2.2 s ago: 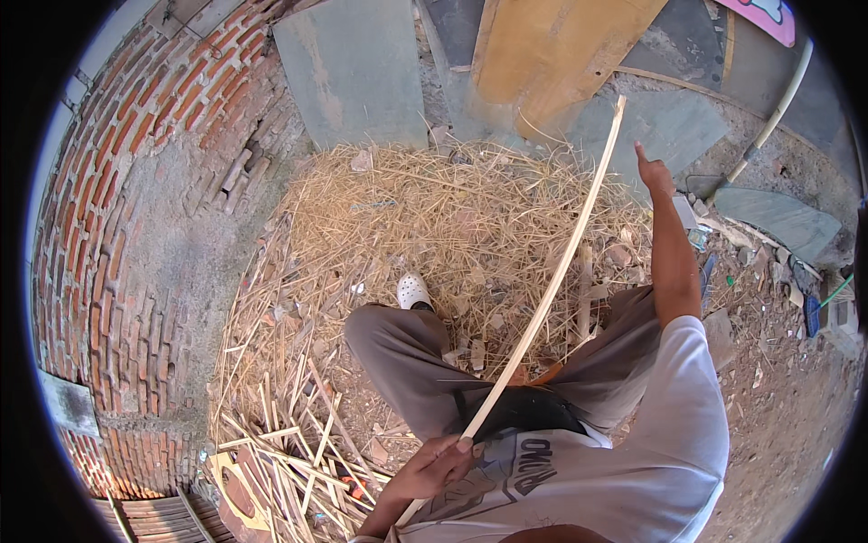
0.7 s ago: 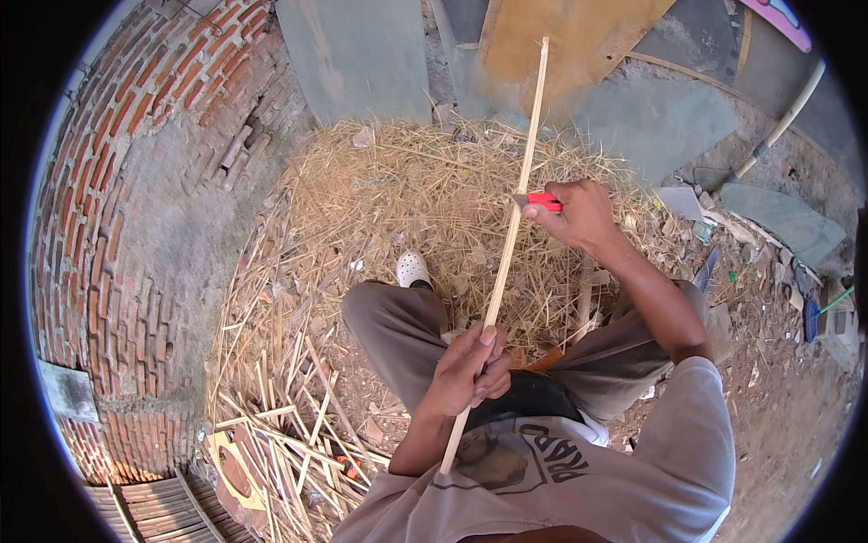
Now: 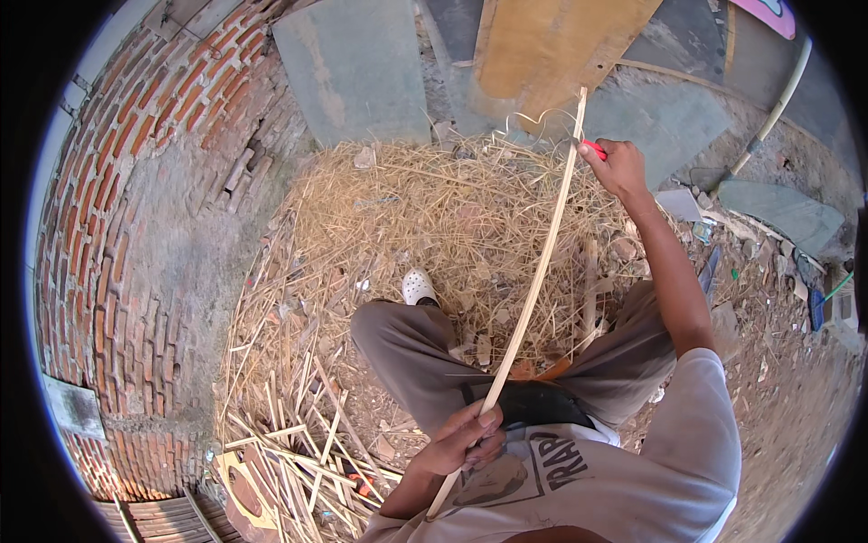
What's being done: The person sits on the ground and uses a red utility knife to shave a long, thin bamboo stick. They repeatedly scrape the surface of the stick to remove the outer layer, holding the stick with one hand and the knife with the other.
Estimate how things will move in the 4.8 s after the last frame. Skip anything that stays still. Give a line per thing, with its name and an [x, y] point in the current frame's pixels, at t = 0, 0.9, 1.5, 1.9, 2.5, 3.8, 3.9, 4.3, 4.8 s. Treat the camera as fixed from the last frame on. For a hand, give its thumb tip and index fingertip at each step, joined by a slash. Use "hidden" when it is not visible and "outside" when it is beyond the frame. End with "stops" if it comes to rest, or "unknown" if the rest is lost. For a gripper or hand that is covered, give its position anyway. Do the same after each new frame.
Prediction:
long thin bamboo stick: [530, 304] [452, 296] [482, 276] [523, 300] [478, 275] [466, 260] [472, 262] [478, 259] [482, 262]
red utility knife: [595, 151] [517, 276] [511, 288] [570, 172] [508, 269] [512, 284] [506, 300] [510, 271] [505, 291]
left hand: [483, 410]/[487, 430] [450, 360]/[466, 375] [481, 338]/[493, 355] [511, 380]/[515, 399] [493, 339]/[495, 350] [455, 326]/[481, 335] [461, 325]/[490, 333] [479, 326]/[502, 328] [488, 344]/[498, 338]
right hand: [576, 147]/[595, 158] [496, 299]/[528, 277] [494, 321]/[527, 285] [541, 167]/[570, 191] [491, 295]/[527, 267] [491, 313]/[526, 278] [489, 325]/[523, 287] [494, 297]/[533, 266] [487, 315]/[525, 283]

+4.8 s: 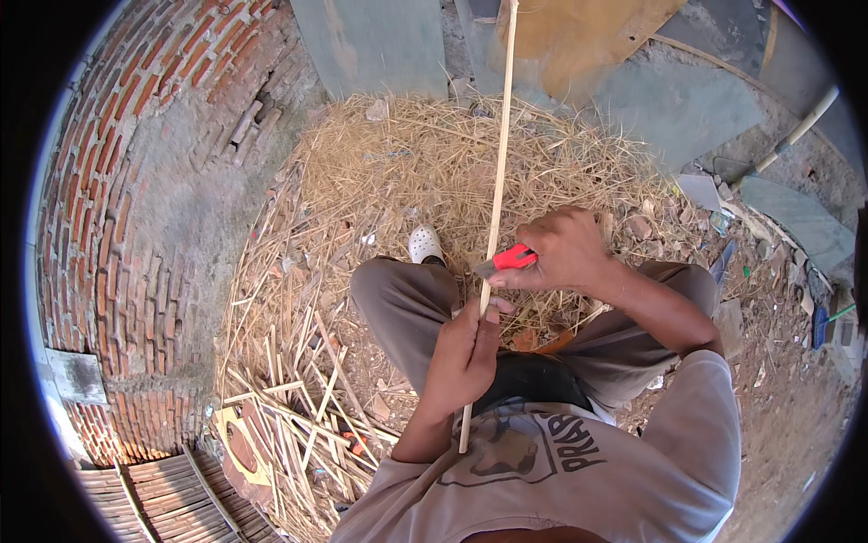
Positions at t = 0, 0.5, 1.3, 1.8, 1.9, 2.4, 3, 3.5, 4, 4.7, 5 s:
long thin bamboo stick: [495, 225] [518, 241] [497, 231] [547, 247] [513, 229] [515, 223] [492, 221] [487, 224] [518, 248] [505, 233] [500, 233]
red utility knife: [517, 258] [549, 173] [530, 203] [609, 120] [546, 198] [540, 198] [519, 245] [517, 223] [558, 140] [534, 223] [532, 205]
left hand: [494, 315]/[505, 309] [507, 335]/[517, 332] [495, 330]/[501, 321] [504, 371]/[516, 371] [498, 346]/[511, 350] [500, 277]/[519, 283] [495, 274]/[508, 277] [491, 274]/[502, 278] [512, 307]/[520, 313] [503, 302]/[504, 264] [499, 297]/[503, 264]
right hand: [495, 283]/[539, 252] [524, 190]/[568, 184] [507, 224]/[553, 207] [582, 111]/[606, 142] [523, 201]/[555, 202] [502, 214]/[521, 232] [501, 270]/[541, 239] [497, 247]/[542, 217] [532, 139]/[569, 160] [513, 250]/[557, 224] [511, 231]/[554, 205]

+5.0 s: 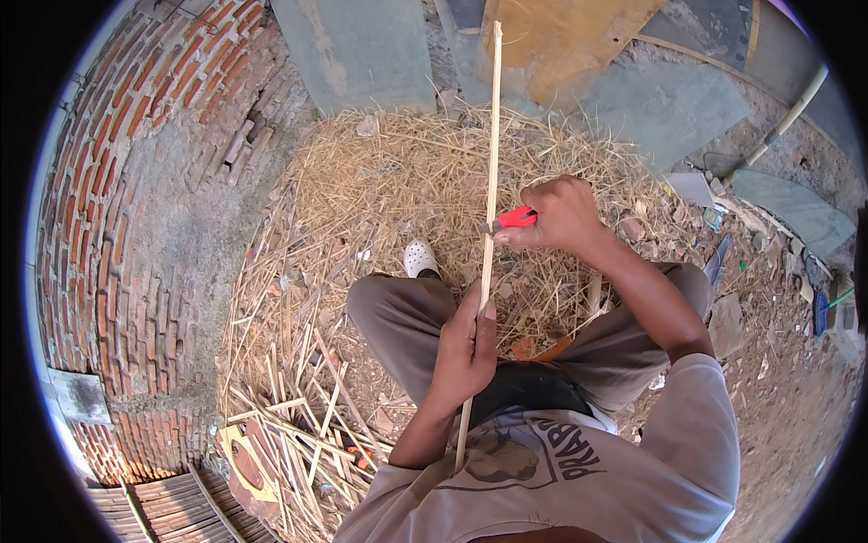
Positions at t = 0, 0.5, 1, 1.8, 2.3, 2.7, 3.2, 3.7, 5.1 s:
long thin bamboo stick: [488, 248] [514, 273] [523, 298] [490, 247] [500, 259] [530, 282] [521, 246] [527, 214] [529, 290]
red utility knife: [519, 219] [555, 141] [596, 120] [533, 221] [537, 192] [597, 124] [559, 152] [559, 151] [605, 129]
left hand: [490, 311]/[493, 278] [500, 344]/[506, 313] [492, 383]/[504, 356] [480, 328]/[497, 308] [492, 343]/[506, 325] [501, 374]/[518, 357] [515, 285]/[524, 292] [532, 213]/[539, 228] [517, 333]/[520, 352]
right hand: [500, 246]/[542, 217] [530, 144]/[565, 155] [578, 122]/[608, 128] [507, 244]/[540, 222] [513, 207]/[553, 195] [571, 113]/[593, 140] [533, 144]/[541, 164] [532, 143]/[540, 168] [581, 129]/[611, 136]

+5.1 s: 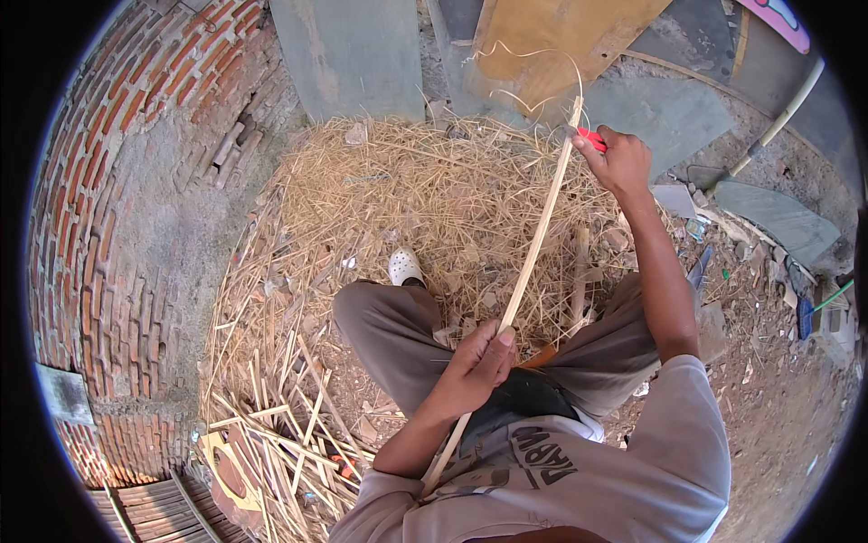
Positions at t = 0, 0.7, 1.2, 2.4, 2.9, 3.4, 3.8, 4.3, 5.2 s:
long thin bamboo stick: [518, 293] [470, 281] [520, 300] [493, 289] [513, 306] [498, 301] [515, 308] [399, 308] [492, 304]
red utility knife: [593, 141] [510, 244] [572, 151] [529, 202] [569, 151] [539, 205] [568, 160] [579, 152] [598, 138]
left hand: [506, 335]/[509, 355] [470, 310]/[484, 321] [506, 337]/[510, 353] [494, 328]/[493, 341] [503, 357]/[506, 369] [495, 356]/[498, 365] [500, 374]/[504, 380] [424, 369]/[433, 376] [476, 365]/[480, 374]
right hand: [570, 140]/[598, 148] [487, 271]/[527, 243] [537, 163]/[567, 177] [509, 215]/[543, 205] [544, 155]/[572, 161] [520, 201]/[548, 203] [545, 171]/[575, 175] [636, 117]/[647, 146] [571, 128]/[577, 147]

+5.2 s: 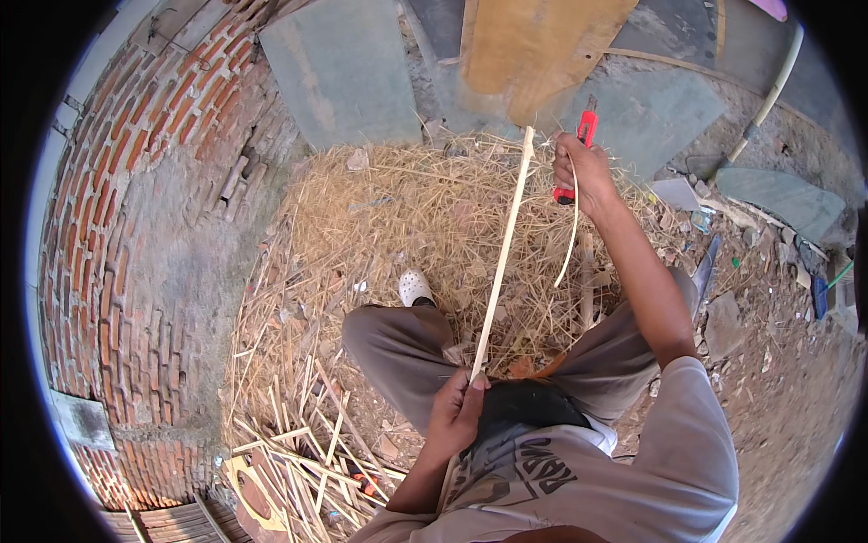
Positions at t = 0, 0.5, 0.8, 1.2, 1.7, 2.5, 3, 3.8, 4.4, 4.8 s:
long thin bamboo stick: [490, 319] [467, 319] [487, 318] [458, 316] [466, 320] [487, 325] [495, 329] [485, 330] [479, 321] [504, 345]
red utility knife: [580, 144] [580, 150] [551, 157] [551, 174] [499, 251] [518, 202] [530, 174] [543, 178] [520, 197] [520, 208]
left hand: [478, 379]/[483, 387] [467, 377]/[475, 384] [479, 379]/[487, 387] [459, 370]/[468, 380] [465, 372]/[475, 379] [487, 380]/[489, 385] [491, 382]/[491, 386] [478, 365]/[476, 374] [475, 372]/[480, 380] [477, 400]/[478, 405]
right hand: [553, 137]/[560, 155] [556, 144]/[569, 145] [529, 153]/[539, 174] [533, 185]/[554, 147] [476, 274]/[513, 256] [496, 214]/[531, 201] [510, 187]/[542, 175] [532, 176]/[563, 167] [506, 206]/[534, 197] [588, 130]/[610, 150]

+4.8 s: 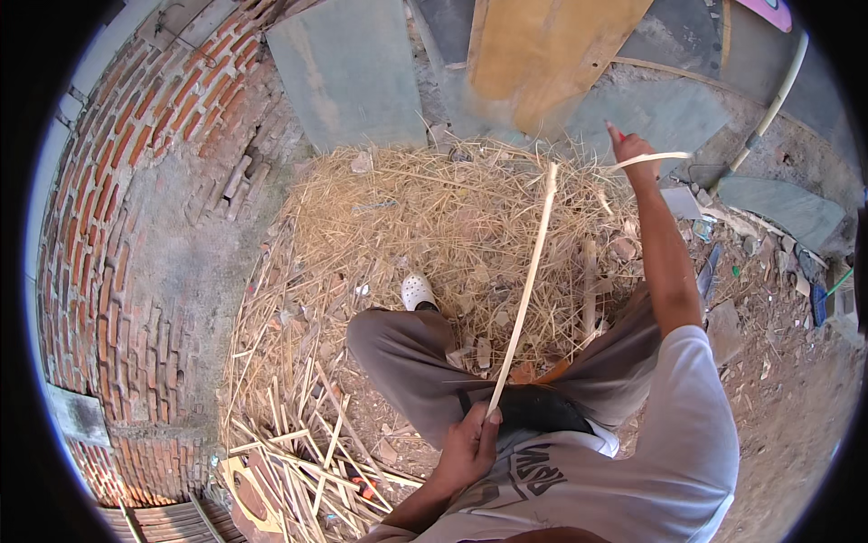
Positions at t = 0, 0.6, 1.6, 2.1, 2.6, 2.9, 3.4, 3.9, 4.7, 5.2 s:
long thin bamboo stick: [511, 350] [489, 319] [508, 338] [475, 323] [498, 324] [511, 335] [483, 338] [262, 318] [455, 252] [499, 237]
red utility knife: [529, 215] [530, 233] [548, 196] [544, 201] [540, 207] [549, 185] [559, 175] [572, 158] [544, 172] [614, 129]
left hand: [484, 404]/[485, 409] [481, 373]/[489, 386] [498, 395]/[501, 411] [467, 385]/[474, 404] [489, 393]/[491, 415] [501, 401]/[498, 422] [468, 373]/[473, 392] [196, 313]/[211, 296] [456, 252]/[468, 240] [391, 363]/[377, 350]
right hand: [596, 139]/[616, 159] [516, 239]/[545, 230] [527, 210]/[555, 204] [572, 149]/[591, 177] [521, 218]/[546, 216] [530, 194]/[559, 193] [548, 178]/[581, 174] [549, 159]/[565, 165] [521, 174]/[530, 184] [586, 125]/[598, 138]

